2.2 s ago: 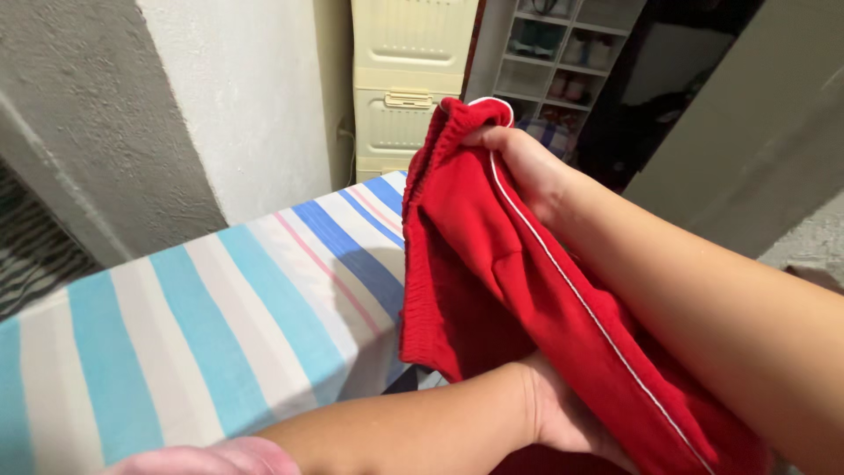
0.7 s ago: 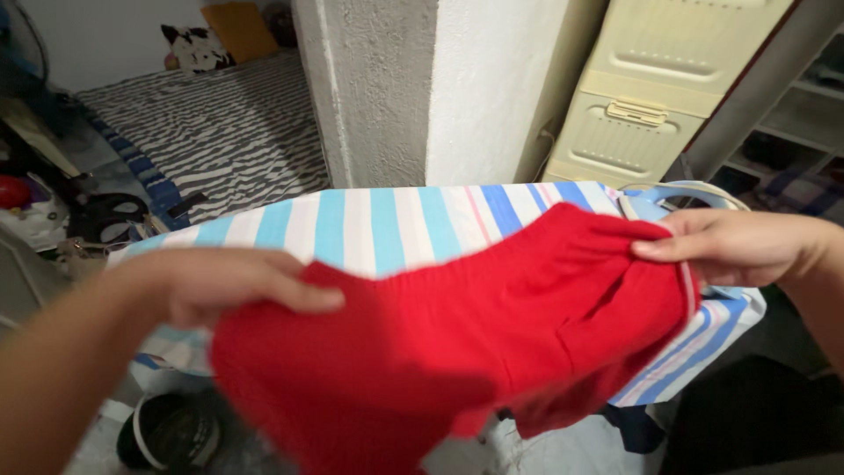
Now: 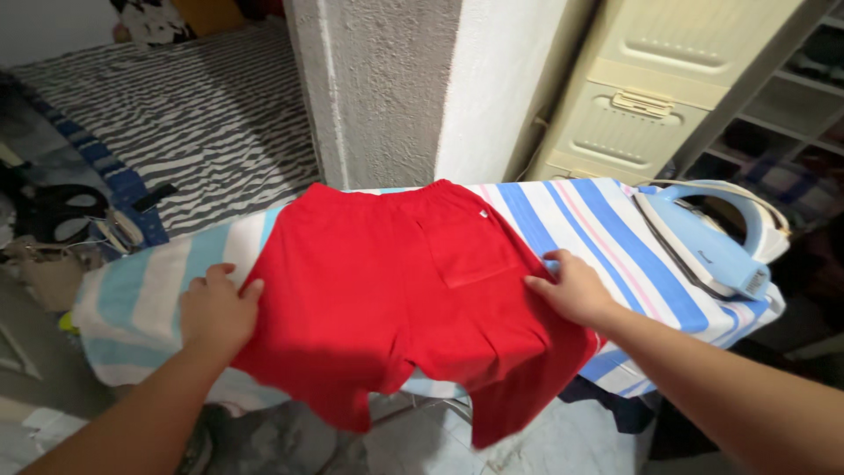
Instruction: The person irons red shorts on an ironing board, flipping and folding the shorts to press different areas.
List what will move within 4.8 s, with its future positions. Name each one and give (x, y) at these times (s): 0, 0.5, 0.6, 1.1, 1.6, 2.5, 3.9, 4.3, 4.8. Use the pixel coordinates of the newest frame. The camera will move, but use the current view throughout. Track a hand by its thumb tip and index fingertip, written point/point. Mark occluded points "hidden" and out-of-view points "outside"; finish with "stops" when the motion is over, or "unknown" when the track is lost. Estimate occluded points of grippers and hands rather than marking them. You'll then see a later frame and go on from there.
red pants with white piping: (409, 297) (412, 305) (406, 303) (409, 300) (425, 291) (437, 308) (447, 309) (432, 306) (427, 296)
light blue and white clothes iron: (709, 240) (709, 240) (709, 240) (709, 240) (709, 240) (709, 240) (742, 251) (752, 231) (583, 269)
left hand: (260, 282)/(223, 265) (336, 342)/(333, 329) (349, 354)/(344, 347) (387, 357)/(370, 390) (450, 325)/(423, 276) (466, 216)/(461, 200) (479, 228)/(475, 205) (403, 217)/(386, 202) (397, 212)/(392, 185)
right hand: (531, 277)/(551, 255) (559, 291)/(557, 269) (534, 305)/(525, 289) (569, 295)/(576, 274) (590, 287)/(587, 302) (579, 303)/(584, 298) (758, 220)/(767, 197) (733, 184)/(748, 170) (551, 231)/(571, 204)

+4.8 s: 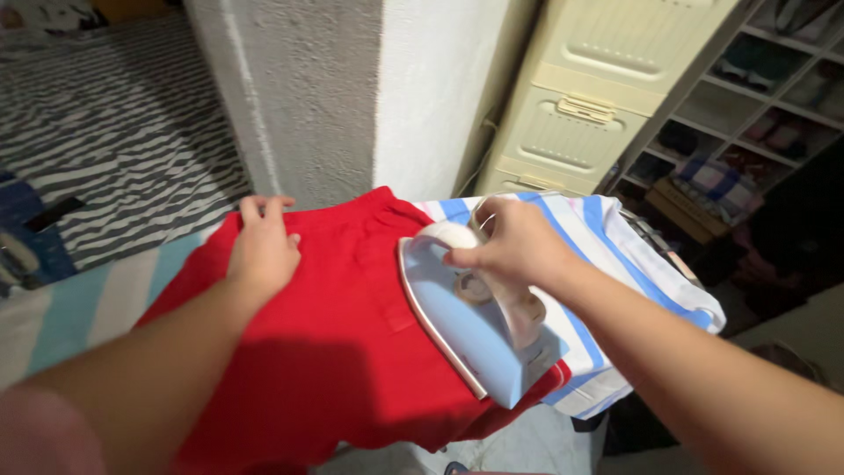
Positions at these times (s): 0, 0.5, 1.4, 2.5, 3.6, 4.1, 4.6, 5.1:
red pants with white piping: (336, 330) (319, 341) (300, 344) (299, 344) (304, 349) (302, 349) (283, 370) (283, 400)
light blue and white clothes iron: (477, 314) (450, 320) (349, 321) (438, 352) (383, 313) (353, 311) (252, 327) (187, 355)
left hand: (297, 237)/(289, 206) (207, 286)/(164, 268) (166, 290)/(186, 249) (156, 314)/(178, 276) (151, 318)/(168, 283) (148, 321)/(139, 299) (137, 322)/(136, 320) (134, 322)/(132, 318)
right hand: (457, 259)/(481, 224) (422, 262)/(430, 225) (328, 244)/(341, 224) (417, 283)/(427, 246) (372, 255)/(366, 223) (339, 248)/(346, 214) (242, 253)/(252, 221) (186, 276)/(197, 243)

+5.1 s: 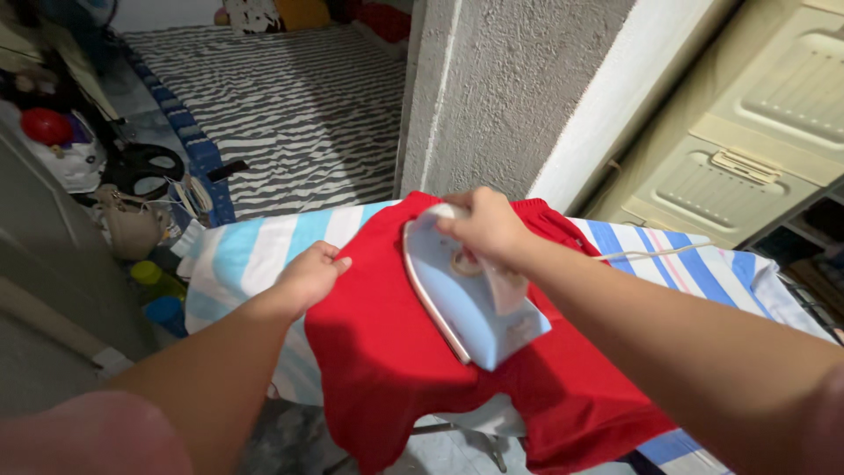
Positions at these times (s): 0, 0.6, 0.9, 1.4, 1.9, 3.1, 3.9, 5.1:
red pants with white piping: (442, 356) (436, 362) (426, 373) (460, 364) (467, 353) (448, 353) (448, 345) (460, 323)
light blue and white clothes iron: (471, 288) (454, 275) (443, 298) (461, 272) (430, 269) (462, 270) (459, 275) (643, 348)
left hand: (349, 259)/(340, 256) (348, 266)/(340, 260) (340, 265)/(339, 261) (347, 277)/(341, 282) (327, 266)/(319, 253) (340, 259)/(337, 264) (337, 263)/(333, 269) (441, 266)/(424, 227)
right hand: (439, 229)/(439, 206) (419, 217)/(422, 201) (416, 244)/(411, 230) (431, 206)/(443, 185) (404, 201)/(408, 190) (436, 209)/(445, 212) (427, 231)/(417, 205) (632, 288)/(629, 258)

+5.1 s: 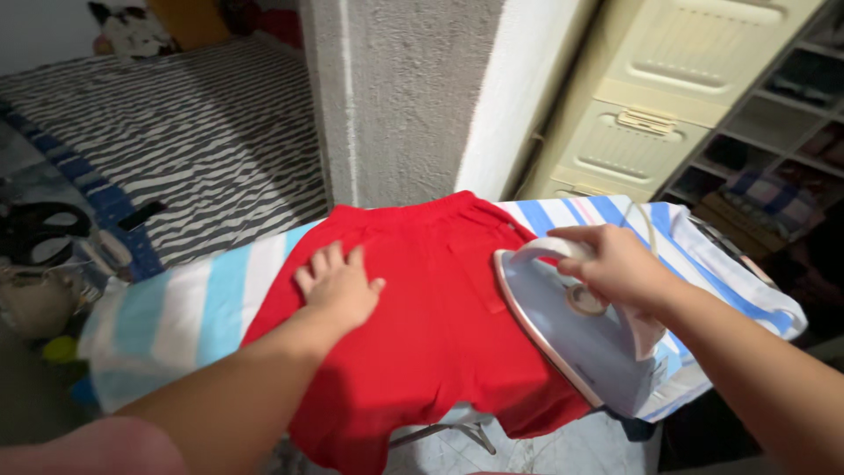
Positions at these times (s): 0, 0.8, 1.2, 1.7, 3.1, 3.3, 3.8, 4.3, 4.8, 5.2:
red pants with white piping: (415, 323) (415, 323) (408, 325) (427, 313) (361, 318) (363, 315) (378, 308) (354, 311) (336, 311) (371, 315)
light blue and white clothes iron: (580, 319) (676, 271) (684, 248) stops
left hand: (380, 282)/(355, 245) (508, 267)/(491, 231) (462, 242)/(428, 199) (470, 212)/(459, 221) (303, 249)/(312, 229) (369, 244)/(371, 228) (385, 227)/(365, 206) (198, 266)/(148, 270) (263, 241)/(272, 224) (412, 272)/(397, 237)
right hand: (557, 266)/(550, 236) (675, 230)/(661, 202) (618, 238)/(620, 213) (595, 278)/(575, 291) (539, 327)/(540, 311) (562, 307)/(556, 296) (522, 302)/(509, 272) (550, 321)/(524, 288) (576, 311)/(567, 315) (571, 304)/(559, 300)

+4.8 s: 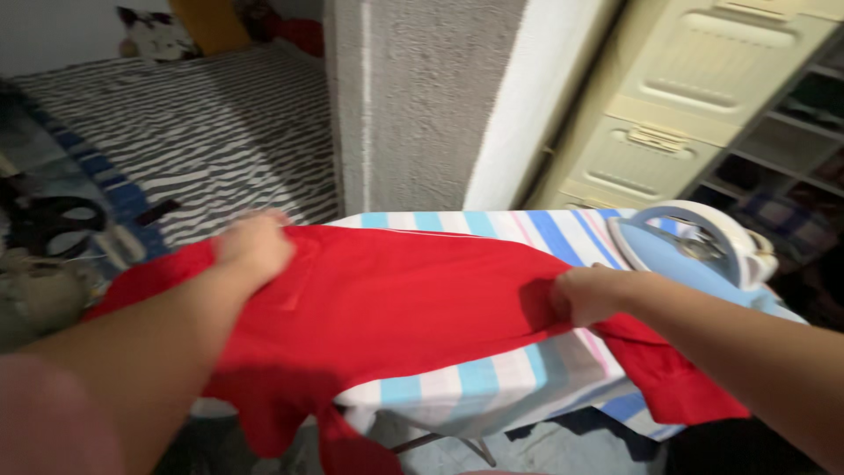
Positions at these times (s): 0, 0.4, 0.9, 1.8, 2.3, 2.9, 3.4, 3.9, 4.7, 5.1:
red pants with white piping: (343, 310) (385, 312) (360, 290) (419, 299) (437, 286) (460, 282) (450, 268) (472, 261) (511, 282) (509, 284)
light blue and white clothes iron: (692, 253) (692, 253) (692, 253) (692, 253) (692, 253) (765, 267) outside outside stops
left hand: (279, 236)/(288, 220) (422, 273)/(408, 238) (501, 338)/(488, 279) (553, 288)/(512, 252) (599, 287)/(550, 243) (614, 287)/(556, 242) (580, 251)/(565, 238) (565, 247)/(554, 246) (627, 276)/(597, 250) (639, 292)/(592, 246)
right hand: (583, 318)/(575, 322) (579, 311)/(567, 307) (585, 281)/(565, 287) (650, 244)/(600, 232) (657, 249)/(622, 188) (766, 247)/(752, 212) (744, 238)/(724, 224) (700, 252)/(678, 239) (709, 231)/(700, 205) (715, 258)/(692, 237)

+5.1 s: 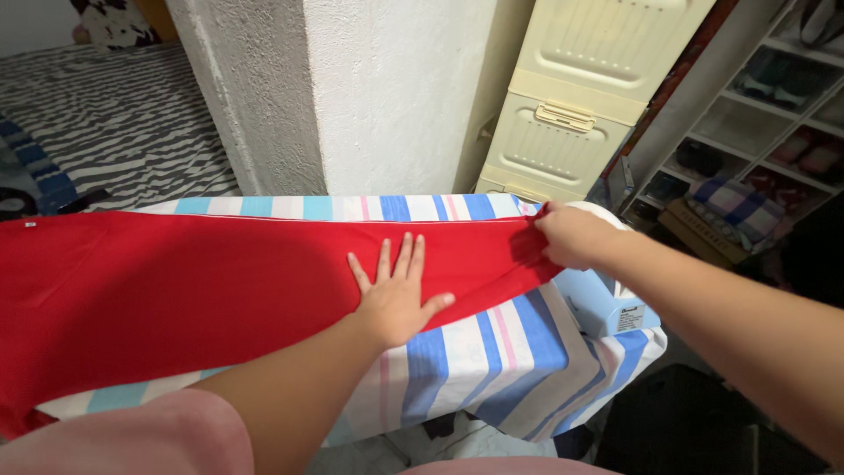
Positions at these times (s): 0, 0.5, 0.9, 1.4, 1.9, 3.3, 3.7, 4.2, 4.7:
red pants with white piping: (211, 290) (203, 275) (214, 290) (193, 295) (187, 289) (178, 290) (178, 290) (178, 290) (202, 256)
light blue and white clothes iron: (604, 284) (604, 284) (604, 284) (604, 284) (604, 284) (575, 199) (434, 284) (448, 279) (462, 246)
left hand: (448, 294)/(413, 242) (455, 309)/(452, 256) (470, 314)/(442, 240) (440, 315)/(453, 286) (441, 326)/(466, 306) (360, 300)/(341, 268) (313, 284)/(295, 247) (329, 248)/(327, 243) (352, 220)/(342, 213)
right hand: (551, 254)/(535, 231) (503, 315)/(498, 296) (502, 297)/(495, 299) (472, 243)/(467, 232) (489, 235)/(487, 223) (591, 173)/(585, 124) (461, 252)/(419, 225) (466, 261)/(441, 239) (445, 229)/(458, 211)

